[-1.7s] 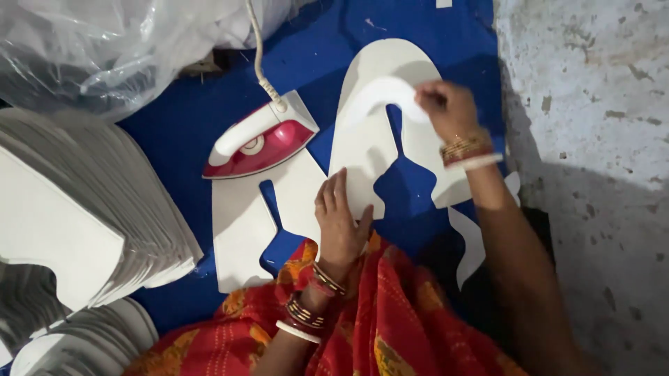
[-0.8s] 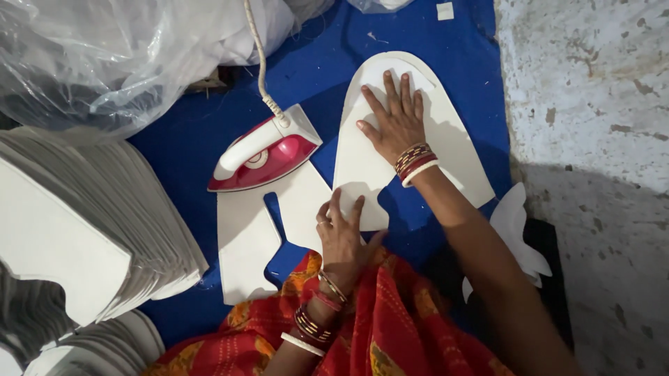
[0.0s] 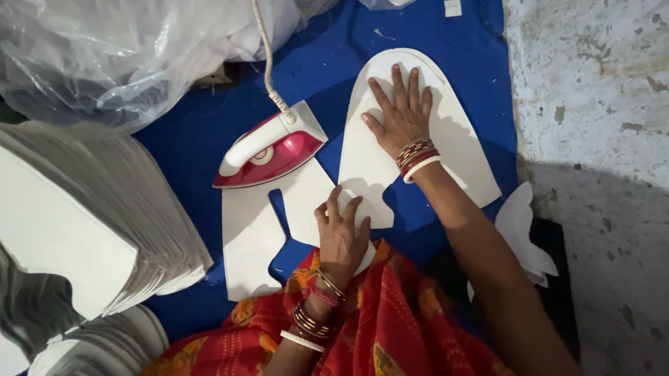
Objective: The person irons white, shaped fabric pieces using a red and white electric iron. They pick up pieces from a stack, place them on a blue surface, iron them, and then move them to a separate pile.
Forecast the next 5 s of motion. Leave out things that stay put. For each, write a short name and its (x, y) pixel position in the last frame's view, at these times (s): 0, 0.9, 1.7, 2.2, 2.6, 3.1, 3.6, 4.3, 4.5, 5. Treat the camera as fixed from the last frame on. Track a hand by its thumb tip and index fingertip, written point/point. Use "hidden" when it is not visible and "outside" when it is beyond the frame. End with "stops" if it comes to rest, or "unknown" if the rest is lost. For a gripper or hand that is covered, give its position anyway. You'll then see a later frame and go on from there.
red and white electric iron: (272, 150) (246, 141) (269, 137) (274, 145) (274, 150) (264, 159) (263, 165) (274, 151) (276, 143) (266, 141)
thin white crescent strip: (399, 62) (379, 74) stops
left hand: (365, 224)/(359, 199) (295, 247)/(281, 222) stops
right hand: (363, 115)/(372, 79) (210, 160)/(242, 130) (229, 147)/(259, 126) (237, 149)/(266, 127) (239, 152)/(267, 130) (226, 176)/(252, 149) (241, 158)/(246, 155) (247, 163)/(271, 135) (243, 153)/(268, 122) (234, 153)/(260, 124)

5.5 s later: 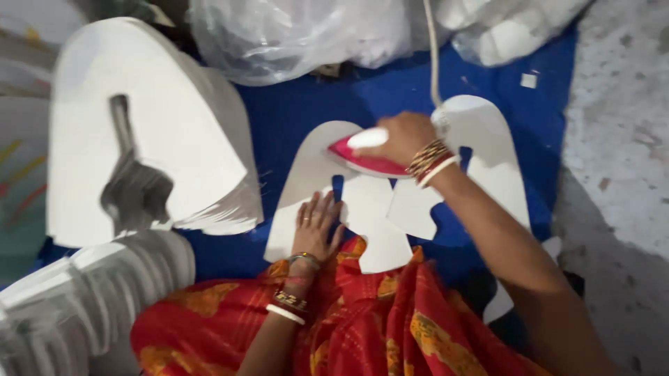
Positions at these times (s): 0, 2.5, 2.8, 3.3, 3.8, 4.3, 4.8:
red and white electric iron: (387, 150) (505, 119) stops
white U-shaped fabric piece: outside outside outside outside (209, 205) (371, 191) (346, 186)
left hand: (342, 228)/(340, 202) (44, 255)/outside (56, 359)/outside outside outside/(344, 345) (352, 233)/(331, 191) (343, 236)/(306, 201)
right hand: (361, 157)/(388, 140) (423, 202)/(425, 196) (381, 202)/(384, 190) (186, 235)/(218, 173) (374, 251)/(306, 244) (403, 208)/(411, 187) (503, 241)/(509, 235)

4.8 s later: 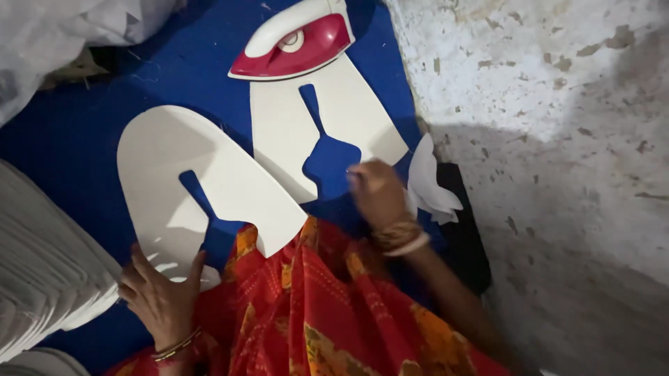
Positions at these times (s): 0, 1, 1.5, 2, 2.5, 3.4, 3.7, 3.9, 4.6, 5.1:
red and white electric iron: (295, 42) (295, 42) (295, 42) (295, 42) (295, 42) (279, 39) (281, 52) (297, 31) (300, 34) (300, 35)
white U-shaped fabric piece: (197, 193) (171, 202) stops
thin white crescent strip: (426, 180) (130, 153) (116, 137) (117, 137) (118, 126) stops
left hand: (204, 259)/(134, 254) (120, 188)/(120, 178) (105, 169)/(90, 158) (105, 169)/(101, 157) (154, 175)/(123, 156) (295, 171)/(269, 135) (295, 172)/(270, 137) (297, 161)/(272, 126) (299, 163)/(240, 142) (299, 160)/(239, 139)
right hand: (346, 180)/(349, 172) (173, 145)/(173, 128) (168, 130)/(163, 120) (169, 130)/(163, 122) (208, 68)/(202, 53) (232, 52)/(265, 20) (241, 61)/(271, 26) (251, 23)/outside (249, 12)/outside (253, 22)/(298, 14)

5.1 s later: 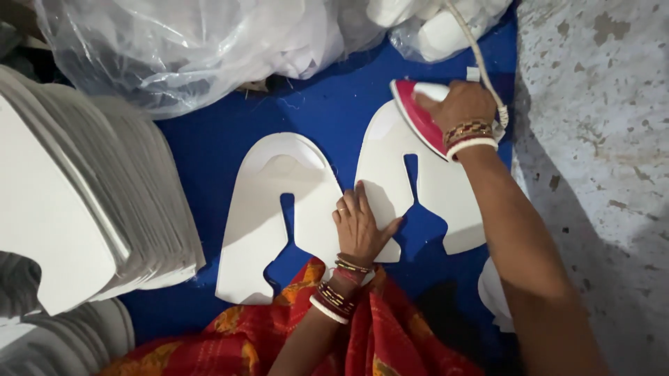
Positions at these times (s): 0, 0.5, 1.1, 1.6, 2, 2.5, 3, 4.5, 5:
red and white electric iron: (441, 115) (431, 124) (419, 136) (439, 114) (441, 112) (287, 144) (298, 153) stops
white U-shaped fabric piece: (413, 175) (413, 175) (413, 175) (413, 175) (413, 175) (413, 175) (424, 175) outside outside
thin white crescent strip: (383, 121) (383, 121) (383, 121) (383, 121) (383, 121) (383, 121) (418, 108) outside outside
left hand: (401, 220)/(356, 183) (401, 221)/(356, 184) (402, 221)/(358, 184) (400, 223)/(355, 185) (400, 219)/(353, 183) (381, 217)/(355, 182) (392, 190)/(378, 173) outside outside
right hand: (414, 96)/(452, 101) (402, 112)/(440, 104) (392, 138)/(424, 118) (414, 100)/(454, 92) (405, 99)/(444, 95) (249, 156)/(285, 129) (250, 181)/(268, 141) unknown

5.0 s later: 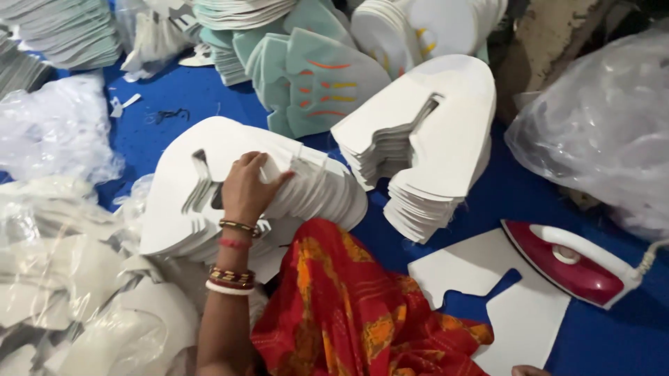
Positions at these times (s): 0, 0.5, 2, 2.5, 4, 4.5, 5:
white U-shaped fabric piece: (201, 175) (208, 166) outside outside stops
left hand: (282, 169)/(263, 155) (235, 191)/(244, 197) outside/(601, 368) outside outside outside outside

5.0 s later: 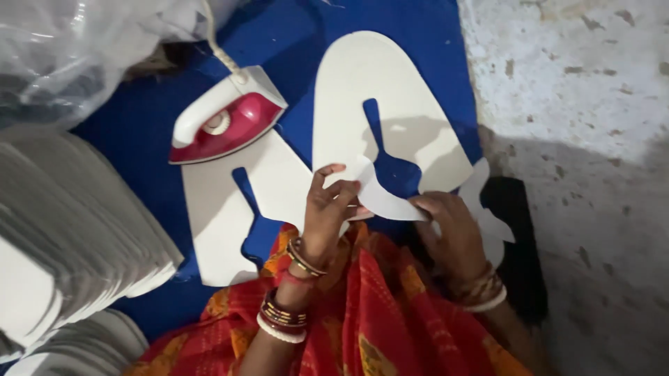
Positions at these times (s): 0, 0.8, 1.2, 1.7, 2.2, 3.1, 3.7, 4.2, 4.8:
red and white electric iron: (226, 119) (226, 119) (226, 119) (226, 119) (226, 119) (214, 125) (217, 139) (212, 145) (216, 140)
thin white crescent strip: (385, 201) (365, 46) (360, 42) (359, 44) (353, 46) stops
left hand: (351, 180)/(349, 173) (332, 80)/(319, 62) (334, 79)/(325, 57) (330, 77)/(323, 57) (311, 164)/(290, 132) (238, 235)/(210, 212) stops
right hand: (415, 222)/(420, 192) (394, 45)/(399, 43) (392, 43)/(395, 41) (388, 46)/(395, 40) (396, 47)/(396, 34) (159, 155)/(188, 115) (178, 152)/(177, 139) (157, 175)/(176, 147) (174, 157)/(178, 142)

